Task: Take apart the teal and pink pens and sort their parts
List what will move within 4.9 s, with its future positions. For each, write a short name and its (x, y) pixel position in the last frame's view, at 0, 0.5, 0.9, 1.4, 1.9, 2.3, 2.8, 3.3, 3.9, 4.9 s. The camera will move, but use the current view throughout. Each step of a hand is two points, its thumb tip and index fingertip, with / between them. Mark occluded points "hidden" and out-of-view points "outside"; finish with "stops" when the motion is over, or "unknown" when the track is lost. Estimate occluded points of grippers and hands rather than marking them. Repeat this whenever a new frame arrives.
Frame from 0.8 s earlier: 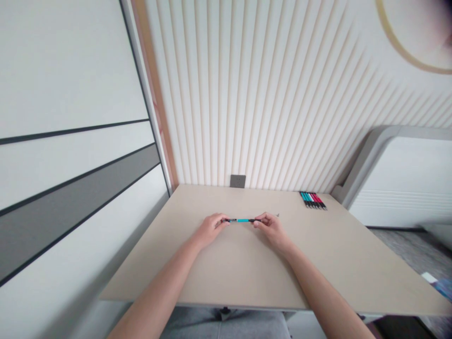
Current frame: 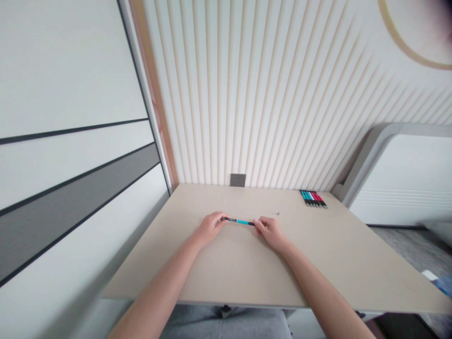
right hand: (254, 221)/(257, 233) (256, 220)/(255, 219) (257, 221)/(255, 221) (258, 217)/(255, 222) (260, 216)/(259, 228) (258, 218)/(259, 231) (257, 221)/(255, 225) (255, 222)/(254, 217) (256, 222)/(253, 225) (275, 214)/(272, 215)

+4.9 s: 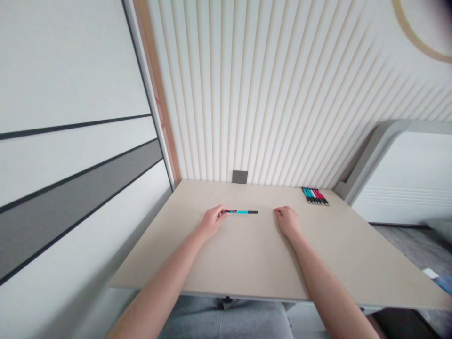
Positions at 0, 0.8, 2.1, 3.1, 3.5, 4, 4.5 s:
teal pen: (242, 212) (241, 211) (243, 215) (241, 212) (240, 215) (243, 213) (289, 198)
black grip section of teal pen: (253, 212) (252, 211) (254, 215) (253, 213) (250, 219) (253, 214) (292, 202)
small metal pen tip: (276, 210) (259, 211) (260, 215) (258, 213) hidden hidden hidden
right hand: (277, 211)/(273, 212) (260, 212)/(260, 212) (261, 211)/(260, 223) (258, 214)/(256, 219) (256, 222)/(261, 235) (258, 217)/(258, 224) (294, 205)/(295, 209)

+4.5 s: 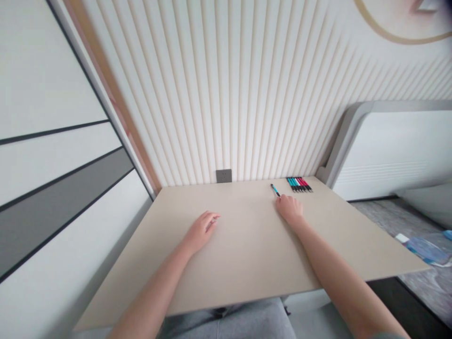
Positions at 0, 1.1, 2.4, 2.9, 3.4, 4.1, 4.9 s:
teal pen: (275, 191) (286, 183) stops
right hand: (280, 199)/(281, 202) (291, 187)/(293, 191) (295, 188)/(295, 189) (293, 188)/(293, 189) (280, 203)/(281, 209) (282, 204)/(283, 212) (285, 199)/(285, 201)

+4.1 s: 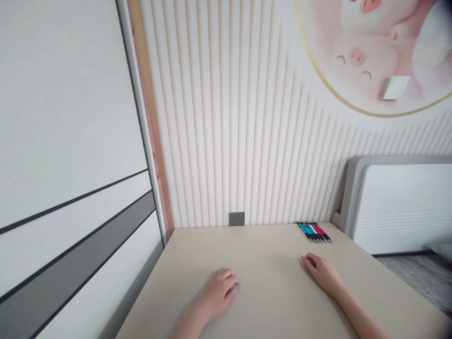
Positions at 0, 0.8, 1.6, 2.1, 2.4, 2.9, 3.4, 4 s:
bunch of teal and pink pens: (314, 232) (314, 232) (305, 229) (281, 246) (242, 254) (240, 252) (237, 251) (235, 247)
right hand: (304, 258)/(307, 268) (306, 251)/(307, 254) (306, 233)/(307, 232) (286, 252)/(278, 244) (242, 262)/(235, 250) (243, 259)/(235, 246) (246, 246)/(241, 245) (247, 246)/(242, 247)

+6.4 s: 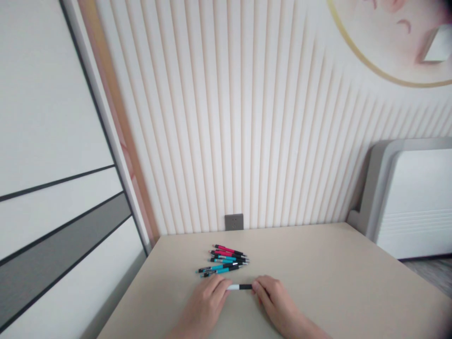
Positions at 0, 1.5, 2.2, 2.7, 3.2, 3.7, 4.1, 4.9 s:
white pen: (234, 287) (236, 285) (236, 289) (233, 282) (232, 280) (232, 278) (233, 279) (231, 288)
black grip section of white pen: (246, 286) (248, 283) (247, 289) (246, 280) (245, 279) (246, 276) (247, 277) (241, 287)
right hand: (253, 281)/(254, 298) (254, 281)/(256, 297) (249, 288)/(248, 298) (253, 279)/(249, 287) (253, 279)/(250, 281) (253, 279)/(250, 279) (256, 272)/(249, 276) (246, 288)/(241, 286)

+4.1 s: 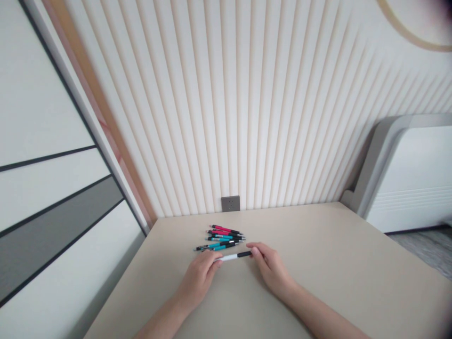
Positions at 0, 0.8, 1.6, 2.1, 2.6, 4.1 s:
white pen: (230, 257) (228, 265) (225, 263) (221, 260) (222, 254) (232, 260)
small metal pen tip: hidden (246, 262) (247, 259) (275, 237) (277, 239) (276, 242)
black grip section of white pen: (244, 254) (238, 263) (236, 261) (232, 256) (234, 250) (248, 258)
left hand: (220, 261)/(223, 262) (224, 270)/(236, 261) (222, 266)/(233, 259) (221, 262)/(224, 261) (214, 262)/(227, 253) (221, 265)/(226, 257)
right hand: (253, 250)/(246, 253) (244, 264)/(238, 262) (246, 260)/(242, 261) (276, 239)/(273, 238) (282, 243)/(275, 236) (253, 262)/(246, 260)

